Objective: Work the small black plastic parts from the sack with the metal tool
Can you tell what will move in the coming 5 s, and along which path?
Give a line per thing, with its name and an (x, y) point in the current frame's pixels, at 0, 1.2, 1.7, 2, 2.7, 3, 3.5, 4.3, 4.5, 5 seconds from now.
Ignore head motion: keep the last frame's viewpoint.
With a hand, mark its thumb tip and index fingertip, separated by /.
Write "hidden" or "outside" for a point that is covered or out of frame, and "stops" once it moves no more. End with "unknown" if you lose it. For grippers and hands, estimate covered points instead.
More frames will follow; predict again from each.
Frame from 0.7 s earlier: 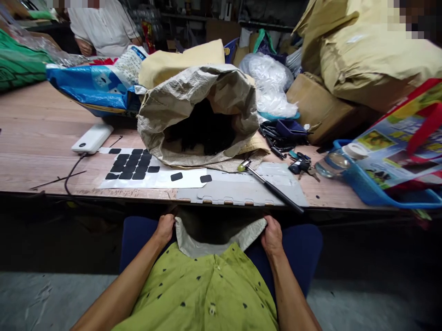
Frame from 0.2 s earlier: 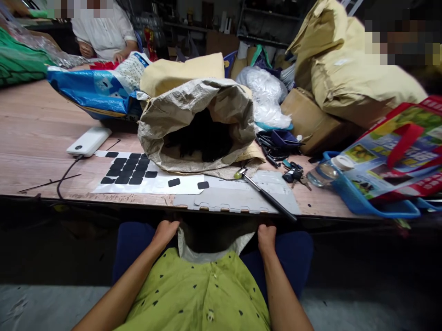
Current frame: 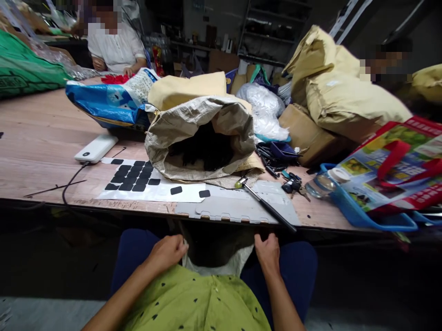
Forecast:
small metal hammer with yellow tip: (266, 206) (262, 201) (235, 207) (231, 204) (244, 201) (258, 200) stops
small black plastic part: hidden (211, 184) (214, 193) (215, 192) (215, 193) (215, 194) (233, 248) hidden hidden hidden
left hand: (185, 246)/(179, 253) (213, 185)/(213, 182) (217, 197)/(218, 191) (217, 196)/(216, 192) (216, 196)/(217, 192) (217, 196)/(217, 192) (233, 248)/(232, 242) unknown
right hand: (257, 232)/(261, 234) (256, 195)/(257, 194) (234, 206)/(232, 194) (229, 204)/(225, 190) (242, 198)/(239, 188) (252, 190)/(250, 185) stops

